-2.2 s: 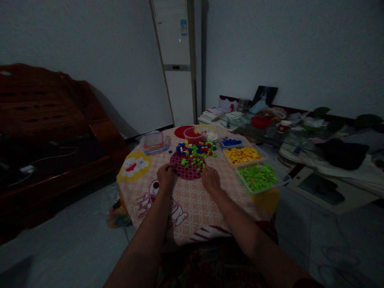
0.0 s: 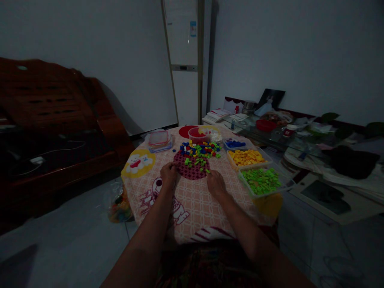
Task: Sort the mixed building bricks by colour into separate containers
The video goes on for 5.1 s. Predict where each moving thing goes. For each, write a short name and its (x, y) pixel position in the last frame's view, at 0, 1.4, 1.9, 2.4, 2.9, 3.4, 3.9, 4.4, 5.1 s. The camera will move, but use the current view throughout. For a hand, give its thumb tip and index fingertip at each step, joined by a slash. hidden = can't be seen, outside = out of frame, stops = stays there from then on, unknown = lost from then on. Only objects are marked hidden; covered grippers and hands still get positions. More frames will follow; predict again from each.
flat green brick: (202, 170) (202, 170) (202, 170) (200, 170) (218, 176) (242, 174) hidden hidden hidden
right hand: (209, 177)/(205, 175) (213, 183)/(210, 178) (198, 181)/(196, 173) (199, 180)/(197, 174) (217, 183)/(214, 179) (243, 176)/(242, 172) (206, 172)/(203, 164) (189, 168)/(189, 162) (208, 175)/(205, 176)

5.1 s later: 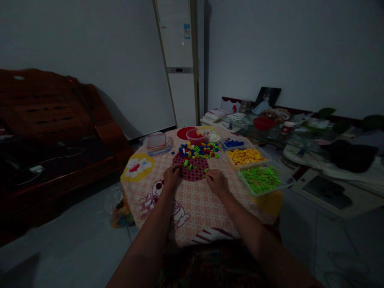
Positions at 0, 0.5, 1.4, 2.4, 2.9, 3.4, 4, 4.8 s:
small green brick: (209, 176) (212, 171) (240, 172) hidden hidden hidden hidden hidden
thin green brick: hidden (210, 176) (210, 176) (212, 178) (229, 172) (239, 171) hidden hidden
right hand: (207, 176)/(204, 177) (214, 171)/(212, 170) (245, 171)/(241, 170) (213, 181)/(211, 179) (229, 176)/(225, 173) (240, 173)/(236, 171) (207, 181)/(202, 178) (210, 184)/(207, 183)

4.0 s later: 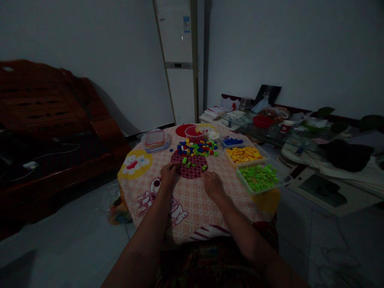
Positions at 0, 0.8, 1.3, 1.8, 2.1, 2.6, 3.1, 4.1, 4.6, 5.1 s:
long green brick: (204, 174) (208, 181) (235, 170) (236, 179) (236, 184) (236, 184) (236, 184) hidden hidden (227, 188)
green brick: (205, 167) (205, 167) (205, 167) (205, 167) (205, 167) (206, 170) (208, 170) (236, 171) hidden hidden
right hand: (205, 179)/(200, 176) (208, 182)/(205, 180) (236, 171)/(232, 170) (235, 171)/(231, 171) (214, 172)/(210, 169) (208, 172)/(205, 170) (209, 174)/(207, 170) (236, 173)/(233, 170) (233, 187)/(230, 189) (229, 189)/(225, 188)

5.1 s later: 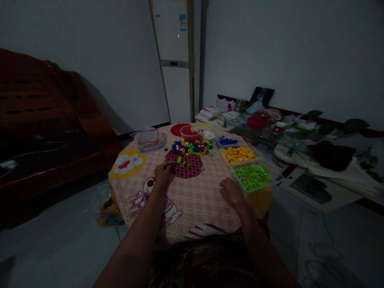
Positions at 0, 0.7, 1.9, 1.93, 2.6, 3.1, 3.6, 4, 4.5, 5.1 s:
long green brick: (221, 187) (244, 173) hidden hidden hidden hidden hidden hidden hidden hidden
small green brick: (202, 168) (202, 168) (202, 169) (202, 169) (236, 169) hidden hidden hidden hidden hidden
small green brick: (189, 164) (189, 164) (189, 164) (189, 164) (189, 164) (189, 164) (188, 164) (190, 164) (209, 176) (236, 174)
right hand: (223, 189)/(220, 187) (241, 174)/(239, 172) (203, 173)/(201, 174) (203, 172)/(201, 173) (237, 170)/(233, 168) (217, 176)/(213, 176) (187, 173)/(185, 168) (188, 172)/(186, 166) (210, 180)/(206, 174) (235, 176)/(233, 169)

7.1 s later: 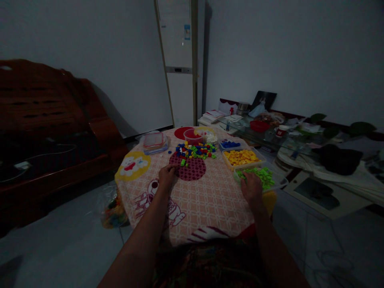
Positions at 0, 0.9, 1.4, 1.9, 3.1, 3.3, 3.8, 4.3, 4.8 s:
small green brick: (187, 164) (187, 165) (198, 175) (242, 171) hidden hidden hidden hidden hidden
chunky green brick: (183, 162) (183, 162) (183, 162) (183, 162) (176, 166) (177, 166) (203, 183) (205, 185) (236, 170)
left hand: (174, 168)/(178, 165) (174, 169)/(178, 165) (173, 169)/(178, 165) (173, 168)/(177, 165) (177, 166)/(177, 168) (178, 167)/(176, 166) (203, 181)/(201, 179) (202, 182)/(201, 179) (202, 179)/(201, 179)
right hand: (243, 178)/(241, 172) (183, 174)/(183, 168) (198, 180)/(195, 176) (240, 173)/(237, 171) (209, 186)/(206, 185) (210, 186)/(206, 185) (206, 188)/(202, 180) (204, 187)/(202, 182) (234, 173)/(234, 169)

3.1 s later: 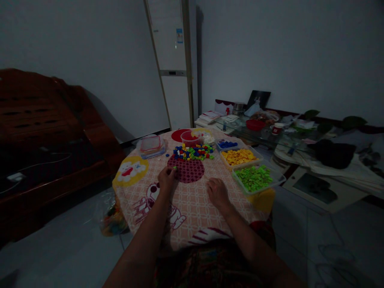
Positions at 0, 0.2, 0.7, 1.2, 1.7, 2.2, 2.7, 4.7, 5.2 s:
chunky green brick: (175, 169) (176, 169) (202, 184) (204, 186) (234, 169) (243, 172) hidden hidden hidden
left hand: (175, 169)/(175, 171) (177, 170)/(174, 170) (202, 183)/(200, 181) (201, 184)/(200, 181) (200, 181)/(200, 181) (200, 180)/(200, 181) (200, 181)/(200, 181) (172, 146)/(172, 144) (175, 151)/(174, 149)
right hand: (209, 187)/(205, 186) (209, 187)/(205, 186) (206, 189)/(201, 182) (203, 189)/(201, 183) (233, 173)/(232, 169) (241, 172)/(240, 168) (223, 184)/(219, 180) unknown

